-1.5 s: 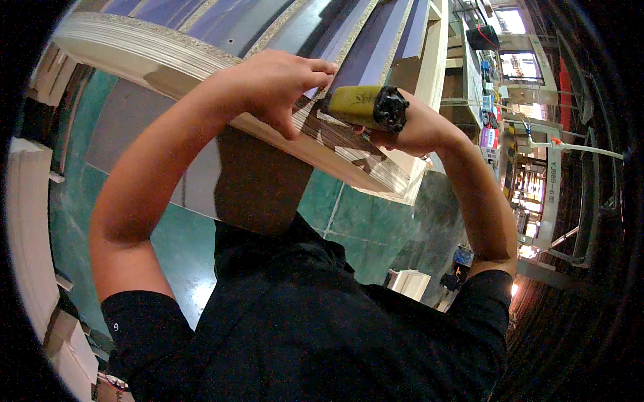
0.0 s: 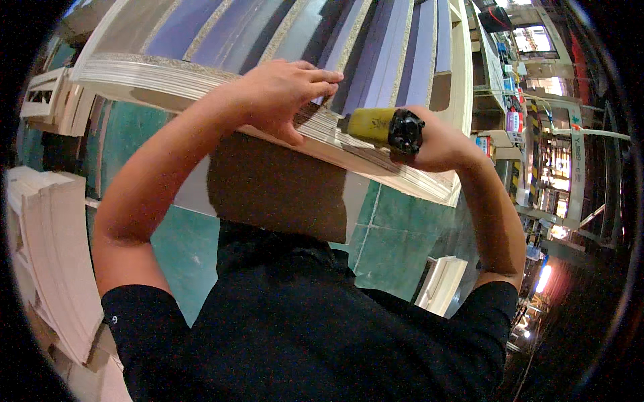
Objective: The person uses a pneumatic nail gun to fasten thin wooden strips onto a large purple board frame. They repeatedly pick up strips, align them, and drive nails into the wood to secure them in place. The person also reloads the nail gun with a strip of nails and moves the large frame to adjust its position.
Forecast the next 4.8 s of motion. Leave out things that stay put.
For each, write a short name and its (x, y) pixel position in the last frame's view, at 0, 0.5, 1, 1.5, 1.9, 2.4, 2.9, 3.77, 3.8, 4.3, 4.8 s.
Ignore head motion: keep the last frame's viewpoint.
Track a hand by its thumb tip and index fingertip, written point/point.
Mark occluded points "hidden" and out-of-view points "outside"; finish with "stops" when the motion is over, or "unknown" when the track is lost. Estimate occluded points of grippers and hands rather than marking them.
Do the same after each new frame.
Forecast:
yellow and black pneumatic nail gun: (386, 129) (374, 110) (371, 108) (373, 113) (353, 120) (315, 78) (308, 78) (256, 58) (245, 52) (225, 45) (231, 46)
left hand: (294, 134)/(333, 86) (302, 139)/(331, 88) (302, 144)/(332, 89) (296, 137)/(332, 85) (231, 112)/(270, 52) (247, 119)/(277, 59) (242, 120)/(278, 60) (184, 104)/(221, 28) stops
right hand: (394, 159)/(383, 130) (376, 149)/(371, 111) (371, 145)/(368, 109) (377, 150)/(366, 126) (360, 154)/(345, 122) (311, 118)/(313, 81) (308, 111)/(301, 87) (253, 93)/(250, 78) (242, 88)/(240, 72) (218, 75)/(220, 59) (222, 81)/(225, 54)

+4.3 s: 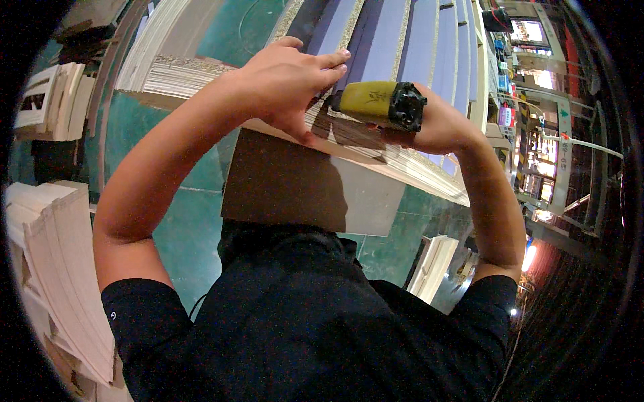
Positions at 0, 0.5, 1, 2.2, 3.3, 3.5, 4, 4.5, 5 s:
yellow and black pneumatic nail gun: (380, 105) (378, 102) (385, 123) (322, 69) (379, 276) (396, 250) (425, 198) (445, 155) (480, 49)
left hand: (303, 140)/(342, 68) (306, 138)/(341, 68) (259, 120)/(307, 35) (245, 117)/(285, 38) (459, 275)/(463, 277) (512, 267)/(516, 268) (542, 214)/(545, 214) (499, 130)/(500, 125) (464, 40)/(462, 27)
right hand: (380, 136)/(368, 113) (374, 136)/(364, 103) (389, 154)/(375, 125) (331, 114)/(318, 88) (377, 280)/(378, 274) (390, 259)/(392, 253) (418, 216)/(418, 215) (447, 160)/(444, 156) (480, 56)/(479, 51)

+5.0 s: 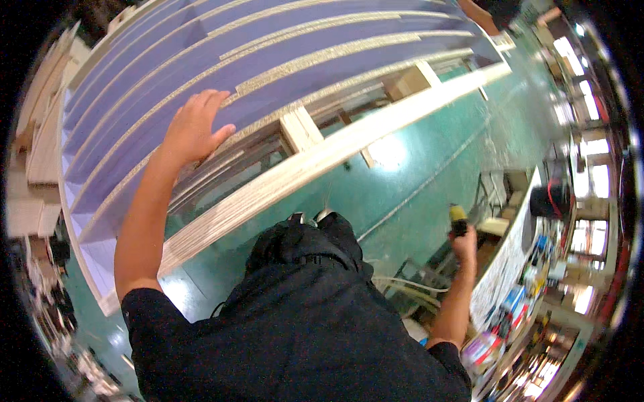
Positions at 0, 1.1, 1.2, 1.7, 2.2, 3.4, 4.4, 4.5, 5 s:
yellow and black pneumatic nail gun: (459, 221) (271, 44) (266, 43) (274, 40) (272, 60) (247, 10) (247, 12) (243, 4) (222, 12)
left hand: (228, 129)/(226, 101) (248, 115)/(242, 107) (247, 114)/(241, 105) (252, 113)/(247, 105) (256, 111)/(252, 104) (240, 70)/(223, 59) (239, 77)/(232, 70) (234, 68)/(226, 60) (225, 51)/(222, 39)
right hand: (451, 234)/(456, 225) (296, 56)/(281, 48) (289, 57)/(281, 52) (299, 60)/(285, 57) (293, 68)/(282, 61) (270, 11)/(252, 8) (266, 17)/(254, 14) (262, 8)/(251, 4) (245, 16)/(237, 17)

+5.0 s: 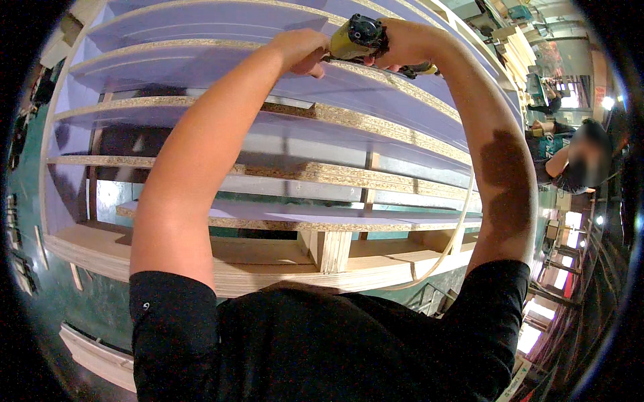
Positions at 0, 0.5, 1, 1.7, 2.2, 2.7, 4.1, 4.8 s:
yellow and black pneumatic nail gun: (358, 39) (361, 39) (375, 2) (363, 4) (403, 34) (505, 164) (486, 191) (490, 158)
left hand: (319, 73)/(328, 56) (318, 72)/(324, 57) (329, 32)/(327, 6) (331, 39)/(329, 22) (327, 39)/(328, 22) (437, 126)/(436, 108) (449, 194)/(448, 187) (449, 156)/(452, 150)
right hand: (376, 70)/(366, 57) (381, 67)/(372, 60) (391, 26)/(388, 21) (384, 29)/(373, 26) (414, 64)/(410, 57) (504, 180)/(507, 169) (488, 207)/(486, 187) (491, 177)/(489, 160)

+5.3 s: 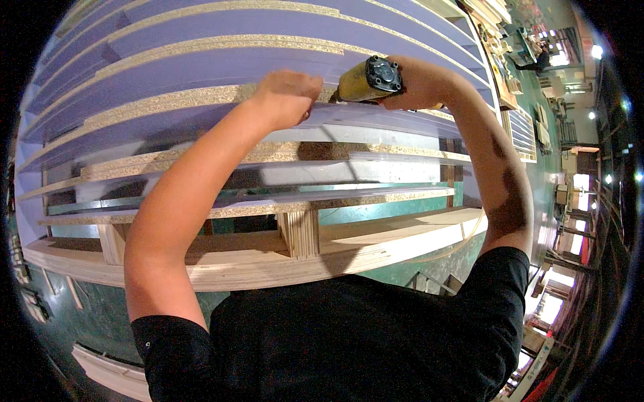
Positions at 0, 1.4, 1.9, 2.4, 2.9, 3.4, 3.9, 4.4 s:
yellow and black pneumatic nail gun: (369, 80) outside outside (361, 1) (403, 55) (397, 130) (467, 142) outside
left hand: (305, 102)/(305, 93) (311, 26)/(308, 13) (302, 27)/(309, 14) (301, 27)/(308, 15) (260, 107)/(268, 75) (253, 121)/(257, 90) (250, 121)/(254, 94) (305, 28)/(301, 13)
right hand: (381, 104)/(371, 76) (381, 23)/(370, 20) (380, 26)/(371, 22) (372, 25)/(374, 23) (408, 74)/(407, 73) (406, 146)/(402, 125) (480, 150)/(477, 137) outside

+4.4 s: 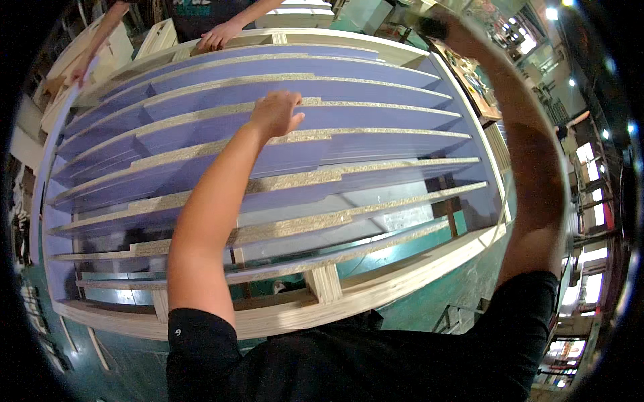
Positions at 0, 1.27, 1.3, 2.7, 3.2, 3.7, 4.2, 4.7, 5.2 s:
yellow and black pneumatic nail gun: (427, 25) (330, 59) (328, 56) (321, 42) (286, 38) (168, 70) (166, 73) (187, 44) (172, 58)
left hand: (300, 118)/(295, 105) (302, 91)/(302, 80) (304, 91)/(303, 80) (290, 67)/(294, 62) (154, 114)/(152, 100) (167, 102)/(163, 95) stops
right hand: (432, 34)/(423, 25) (348, 71)/(341, 69) (348, 69)/(341, 67) (346, 51)/(344, 47) (301, 48)/(295, 43) (183, 79)/(186, 76) (178, 82)/(182, 80) (198, 54)/(198, 52) (183, 58)/(191, 56)

